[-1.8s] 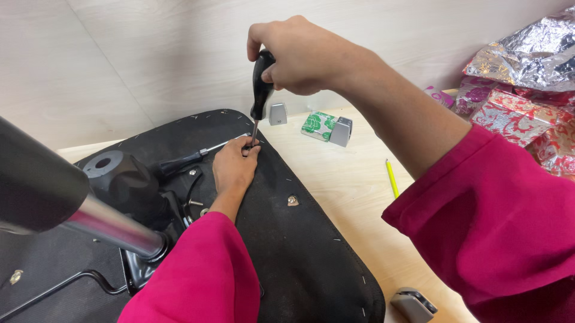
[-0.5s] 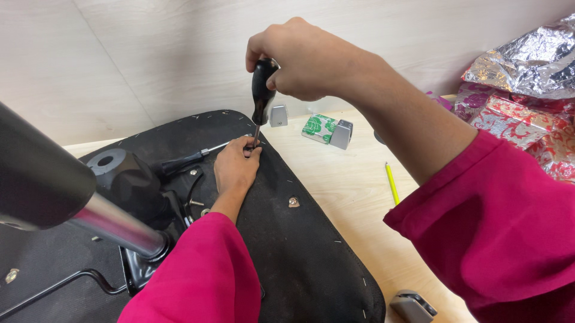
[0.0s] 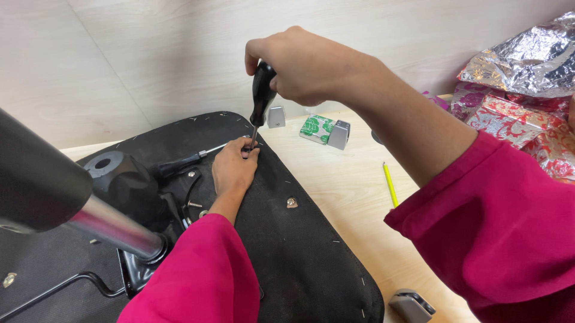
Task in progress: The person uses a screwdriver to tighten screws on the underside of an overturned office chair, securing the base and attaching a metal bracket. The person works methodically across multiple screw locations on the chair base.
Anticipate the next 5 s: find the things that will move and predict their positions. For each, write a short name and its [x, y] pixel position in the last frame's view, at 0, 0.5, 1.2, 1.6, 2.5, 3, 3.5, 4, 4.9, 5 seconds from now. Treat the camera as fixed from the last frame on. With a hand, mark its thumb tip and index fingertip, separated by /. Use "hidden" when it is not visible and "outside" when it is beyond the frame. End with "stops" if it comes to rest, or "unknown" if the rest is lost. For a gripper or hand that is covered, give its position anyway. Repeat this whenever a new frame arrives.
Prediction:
right hand: [270, 84]/[254, 67] [239, 67]/[264, 54] [251, 86]/[255, 59] [244, 77]/[274, 68] [262, 78]/[259, 65] [256, 81]/[246, 62] [257, 69]/[288, 70] [244, 68]/[277, 62] [262, 85]/[250, 62] [266, 78]/[261, 61]

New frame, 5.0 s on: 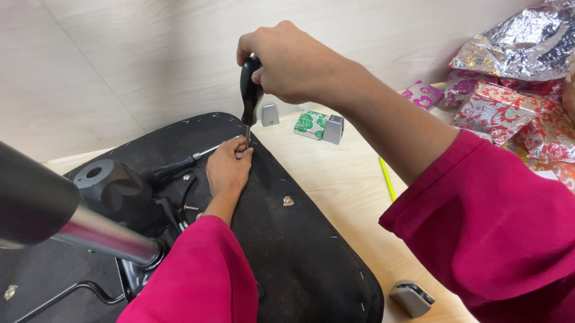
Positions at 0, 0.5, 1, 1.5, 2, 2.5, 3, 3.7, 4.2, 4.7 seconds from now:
right hand: [258, 78]/[252, 62] [255, 83]/[257, 59] [245, 74]/[272, 70] [231, 73]/[254, 59] [240, 85]/[254, 63] [259, 85]/[251, 61] [245, 87]/[237, 60] [237, 91]/[252, 69] [245, 95]/[261, 75] [254, 92]/[243, 72]

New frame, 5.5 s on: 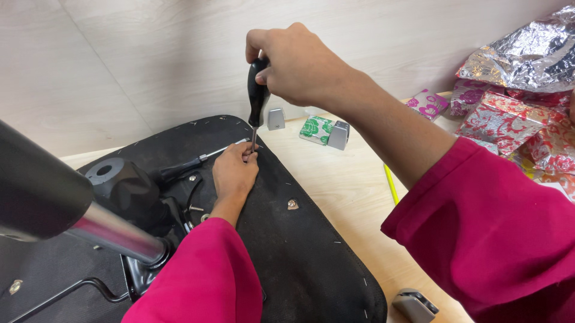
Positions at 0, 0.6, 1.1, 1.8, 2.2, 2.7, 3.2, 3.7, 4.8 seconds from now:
black-handled screwdriver: [257, 100] [259, 99] [263, 100] [268, 100] [255, 103] [260, 103] [265, 104] [292, 111] [292, 170]
left hand: [255, 156]/[255, 148] [255, 156]/[255, 147] [254, 156]/[255, 150] [255, 156]/[255, 148] [256, 155]/[255, 147] [256, 155]/[255, 148] [252, 156]/[242, 142] [247, 159]/[236, 142] [252, 175]/[228, 154]
right hand: [260, 76]/[258, 60] [259, 71]/[264, 55] [255, 64]/[273, 61] [252, 69]/[288, 67] [265, 88]/[255, 72] [247, 85]/[269, 70] [256, 82]/[274, 73] [301, 95]/[318, 95] [284, 187]/[297, 183]

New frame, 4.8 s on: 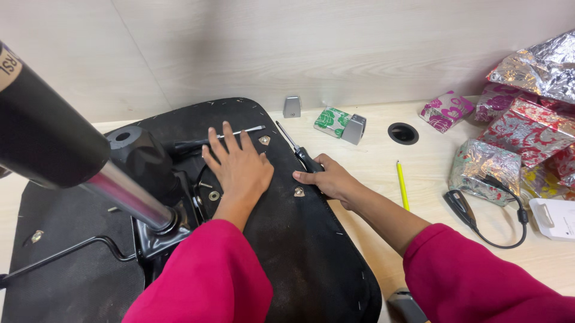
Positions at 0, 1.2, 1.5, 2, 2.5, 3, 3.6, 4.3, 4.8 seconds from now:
silver bolt: [206, 186] [224, 176] [233, 178] [248, 181] [246, 180] [246, 181] [252, 180] [261, 177] [294, 182]
metal washer: [214, 196] hidden hidden hidden hidden hidden hidden hidden [237, 163]
left hand: [263, 158]/[240, 134] [249, 203]/[235, 172] [239, 199]/[245, 170] [245, 185]/[248, 172] [248, 187]/[242, 174] [241, 187]/[238, 177] [248, 187]/[238, 181] [249, 180]/[243, 178] [241, 163]/[245, 164]
right hand: [294, 173]/[307, 171] [294, 172]/[309, 172] [294, 171]/[310, 170] [294, 172]/[311, 173] [294, 174]/[312, 177] stops

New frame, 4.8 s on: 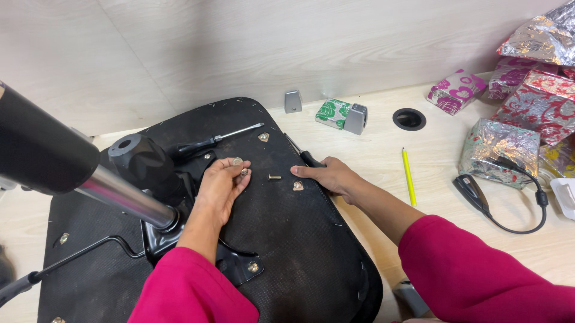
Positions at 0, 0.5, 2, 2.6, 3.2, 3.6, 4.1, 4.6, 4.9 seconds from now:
black-handled screwdriver: [308, 159] [302, 153] [295, 134] [298, 135] [295, 136] [299, 134] [328, 135] [338, 162] [333, 154]
black office chair seat with gas lift: [198, 217] [198, 217] [198, 217] [198, 217] [198, 217] [189, 235] [191, 232] [193, 228] [184, 237]
left hand: [240, 161]/[244, 161] [268, 178]/[259, 178] [248, 178]/[215, 160] [237, 168]/[214, 165] [238, 162]/[218, 164] [241, 163]/[222, 164] [260, 160]/[242, 157] [262, 156]/[246, 150] [258, 153]/[244, 146]
right hand: [294, 170]/[318, 173] [286, 163]/[303, 166] [278, 153]/[292, 159] [281, 152]/[295, 158] [274, 146]/[286, 151] [279, 148]/[287, 153] [303, 151]/[317, 157] [311, 182]/[333, 184] [305, 167]/[325, 174]

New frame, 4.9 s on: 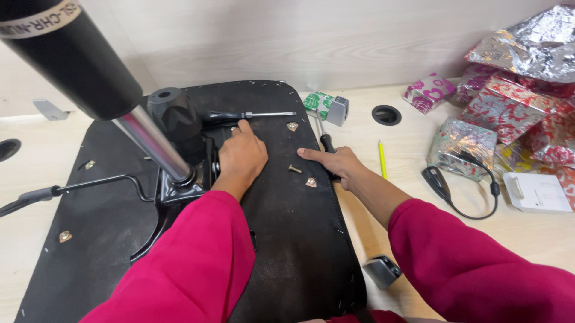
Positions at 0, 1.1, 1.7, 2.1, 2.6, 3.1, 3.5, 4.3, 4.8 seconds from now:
black-handled screwdriver: [327, 144] [326, 135] [336, 147] [349, 173] [353, 162] [345, 143] [340, 131] [359, 134] [354, 125]
black office chair seat with gas lift: [199, 193] [206, 201] [199, 210] [203, 216] [209, 216] [201, 207] [196, 210] [205, 205] [199, 207]
left hand: [256, 138]/[243, 130] [239, 142]/[235, 139] [240, 154]/[239, 142] [250, 163]/[250, 152] [252, 163]/[252, 153] [250, 154]/[249, 146] [248, 153]/[245, 146] [256, 159]/[257, 148] [257, 164]/[257, 151]
right hand: [302, 152]/[318, 163] [302, 145]/[313, 154] [309, 158]/[321, 165] [323, 181]/[332, 192] [323, 173]/[338, 179] [318, 151]/[331, 158] [316, 131]/[333, 146] [331, 140]/[339, 152] [326, 126]/[337, 138]

